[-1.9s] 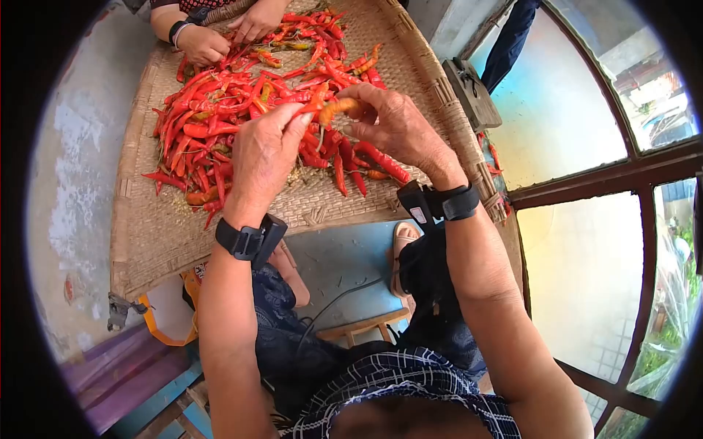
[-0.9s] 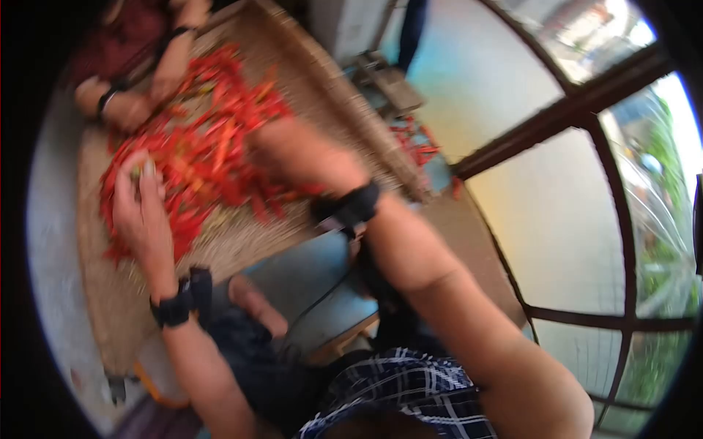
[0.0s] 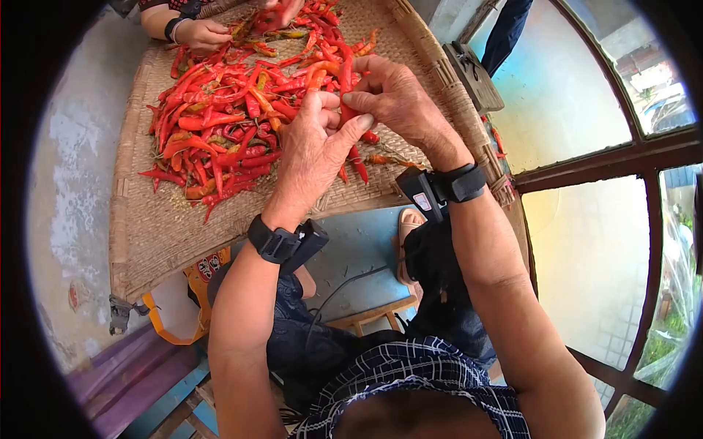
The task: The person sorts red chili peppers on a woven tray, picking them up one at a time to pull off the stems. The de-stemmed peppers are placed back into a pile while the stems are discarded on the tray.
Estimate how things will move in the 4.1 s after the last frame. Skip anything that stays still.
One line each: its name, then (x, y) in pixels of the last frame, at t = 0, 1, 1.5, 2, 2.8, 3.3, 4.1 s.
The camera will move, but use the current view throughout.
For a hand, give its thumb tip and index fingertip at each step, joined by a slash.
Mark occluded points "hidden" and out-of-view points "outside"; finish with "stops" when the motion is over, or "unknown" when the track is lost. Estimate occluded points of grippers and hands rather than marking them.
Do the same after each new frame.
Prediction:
orange chili: hidden (315, 83) (219, 71) hidden hidden hidden hidden
left hand: (364, 113)/(350, 110) (311, 101)/(304, 87) (198, 80)/(200, 79) (288, 98)/(287, 96) (157, 99)/(145, 104) (314, 110)/(307, 101) (185, 94)/(166, 80)
right hand: (346, 91)/(346, 72) (346, 106)/(355, 98) (372, 115)/(374, 106) (363, 102)/(357, 79) (331, 126)/(332, 112) (353, 111)/(356, 107) (350, 139)/(340, 132)

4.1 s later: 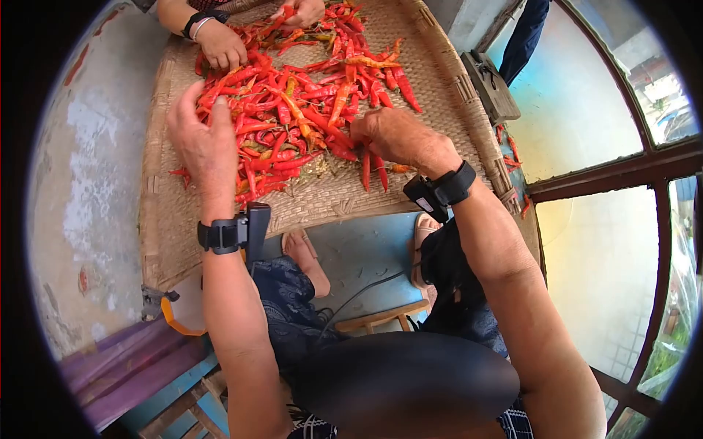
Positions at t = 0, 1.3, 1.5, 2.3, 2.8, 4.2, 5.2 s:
dark red tapered chili: (381, 170) (381, 170) (381, 170) (367, 120) (266, 66) hidden hidden
slim red chili: (366, 167) (350, 126) (336, 110) hidden hidden hidden hidden
left hand: (217, 96)/(198, 82) (340, 131)/(344, 114) (318, 116)/(317, 105) (304, 101)/(305, 91) (277, 86)/(274, 79) (328, 115)/(321, 99) (279, 103)/(285, 98)
right hand: (373, 146)/(363, 139) (359, 135)/(360, 127) (354, 127)/(354, 120) (368, 100)/(375, 98) (366, 128)/(370, 117) (346, 134)/(362, 143) (335, 158)/(347, 150)

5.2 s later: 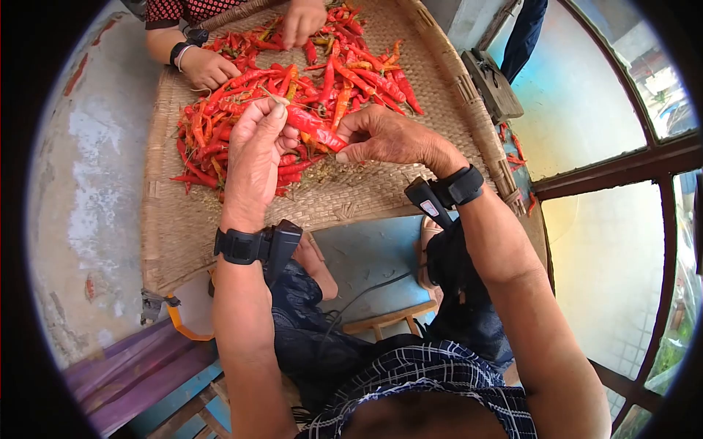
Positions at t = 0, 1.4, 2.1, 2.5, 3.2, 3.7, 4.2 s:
large plump red chili: (315, 128) (314, 108) (317, 108) (318, 107) (484, 34) (458, 38) (514, 47)
left hand: (278, 107)/(284, 102) (279, 101)/(277, 93) (271, 107)/(272, 96) (272, 109)/(267, 96) (333, 111)/(334, 102) (382, 128)/(381, 121) (338, 112)/(336, 107)
right hand: (337, 160)/(349, 152) (353, 123)/(354, 109) (356, 111)/(363, 97) (358, 112)/(367, 97) (471, 37)/(469, 46) (450, 43)/(452, 55) (508, 46)/(500, 51)

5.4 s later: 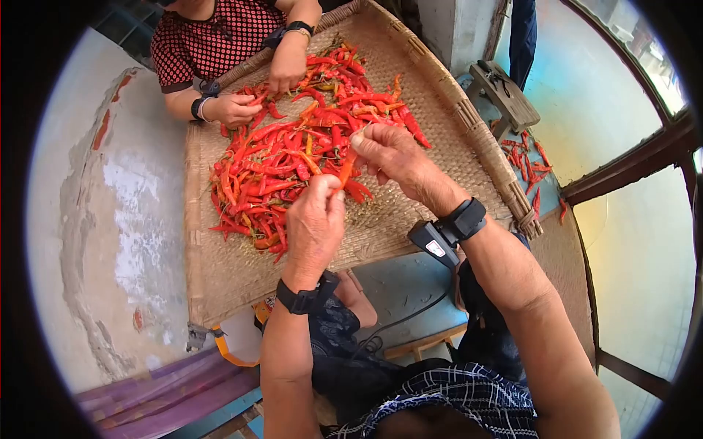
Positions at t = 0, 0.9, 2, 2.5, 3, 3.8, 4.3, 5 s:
left hand: (338, 193)/(333, 182) (341, 155)/(339, 141) (333, 151)/(328, 143) (352, 168)/(350, 160) (252, 159)/(244, 150) (357, 166)/(355, 163) (223, 167)/(206, 162) (347, 185)/(347, 174)
right hand: (350, 146)/(355, 156) (369, 147)/(371, 142) (391, 139)/(397, 140) (383, 164)/(373, 139) (381, 144)/(381, 122) (380, 160)/(372, 141) (386, 148)/(390, 140) (391, 163)/(388, 153)

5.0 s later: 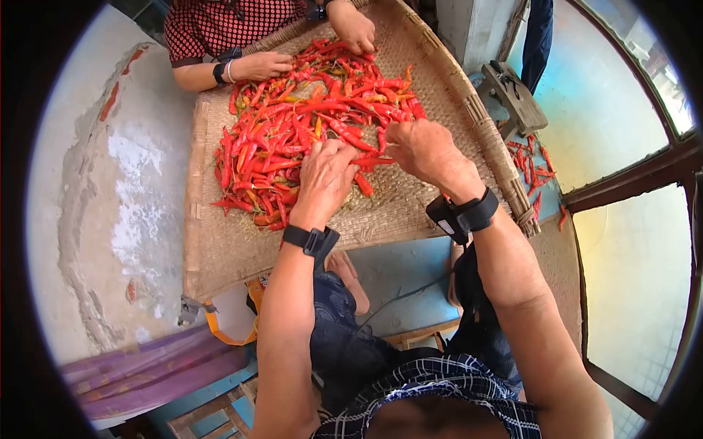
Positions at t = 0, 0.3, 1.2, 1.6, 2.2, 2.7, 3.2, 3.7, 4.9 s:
left hand: (352, 167)/(352, 157) (354, 154)/(352, 145) (268, 168)/(267, 142) (320, 146)/(317, 124) (315, 134)/(303, 119) (336, 160)/(340, 152) (286, 136)/(282, 130) (355, 157)/(351, 146) (274, 135)/(266, 126)
right hand: (396, 150)/(395, 139) (378, 152)/(375, 137) (436, 148)/(443, 129) (394, 162)/(391, 146) (366, 132)/(371, 112) (379, 145)/(377, 131) (388, 158)/(380, 141) (366, 153)/(371, 147) (382, 123)/(391, 112)

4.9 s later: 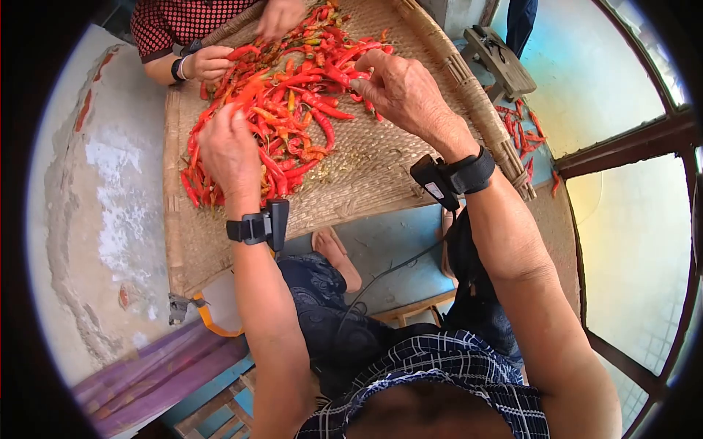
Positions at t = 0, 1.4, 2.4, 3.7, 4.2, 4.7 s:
thick glossy red chili: hidden hidden hidden (369, 129) (330, 102) (233, 100)
left hand: (240, 113)/(232, 104) (227, 111)/(206, 112) (192, 126)/(176, 130) (308, 94)/(308, 94) (265, 94)/(234, 92) (218, 102)/(230, 105)
right hand: (355, 86)/(364, 74) (363, 118)/(376, 111) (387, 79)/(392, 66) (349, 99)/(344, 80) (358, 115)/(362, 110) (354, 114)/(355, 102)

